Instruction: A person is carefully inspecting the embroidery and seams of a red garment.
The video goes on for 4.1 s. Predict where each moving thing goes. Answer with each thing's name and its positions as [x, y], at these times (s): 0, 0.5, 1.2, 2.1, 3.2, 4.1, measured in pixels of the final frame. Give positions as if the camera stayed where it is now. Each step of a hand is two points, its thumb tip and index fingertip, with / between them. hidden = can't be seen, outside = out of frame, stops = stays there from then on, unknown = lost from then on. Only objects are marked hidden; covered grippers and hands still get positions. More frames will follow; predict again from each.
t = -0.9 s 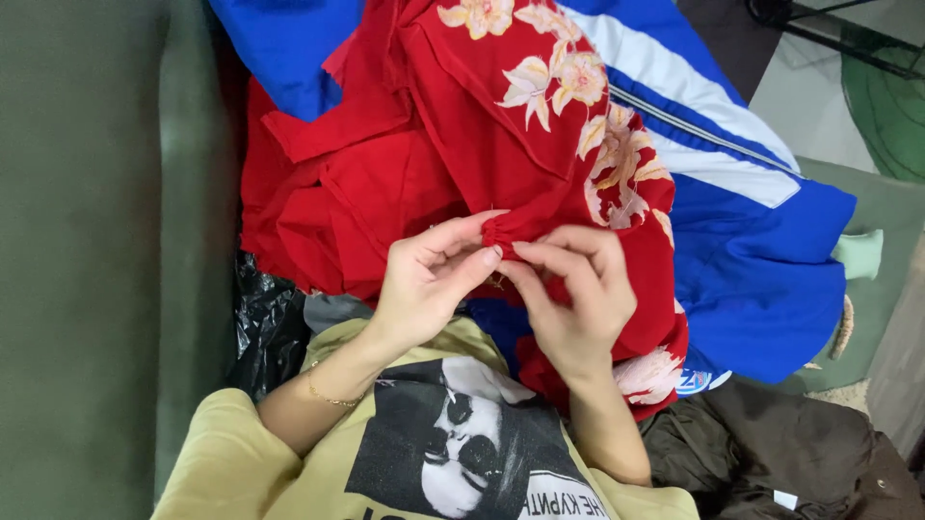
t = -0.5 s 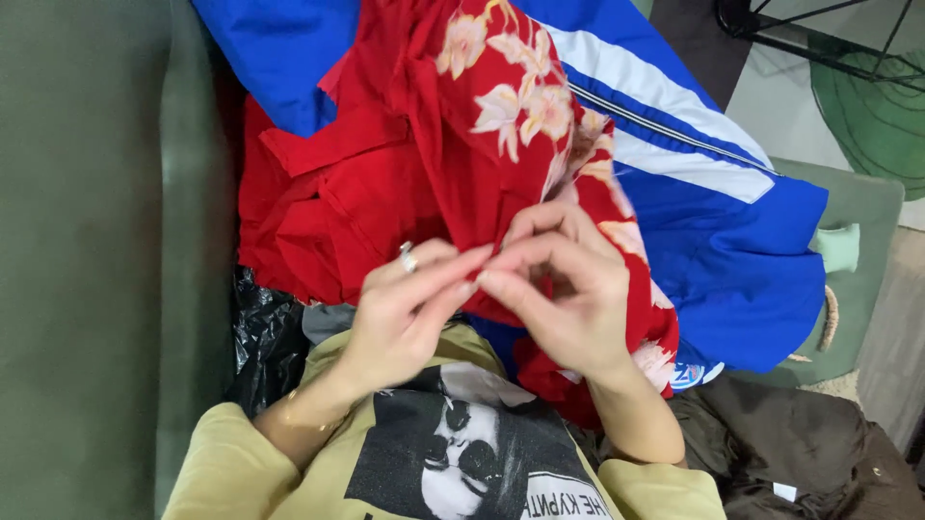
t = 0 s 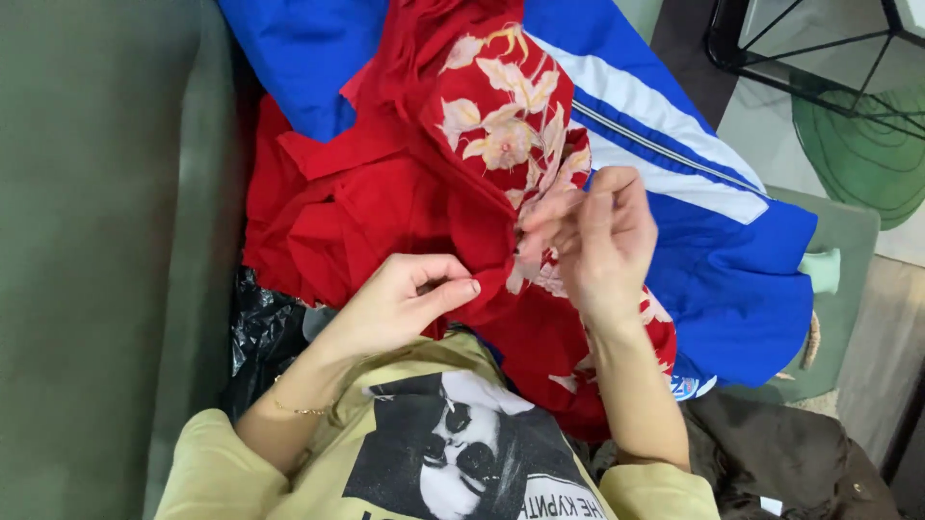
red garment with floral embroidery: [462, 202] [461, 212] [471, 214] [481, 205] [470, 190] [474, 193]
left hand: [476, 286]/[474, 302] [416, 226]/[455, 296] [415, 223]/[458, 299] [528, 285]/[555, 275] [475, 271]/[473, 223] [478, 280]/[478, 240]
right hand: [602, 183]/[596, 202] [680, 153]/[687, 137] [895, 90]/[904, 68] [571, 346]/[568, 357] [502, 287]/[502, 276] [516, 303]/[500, 281]

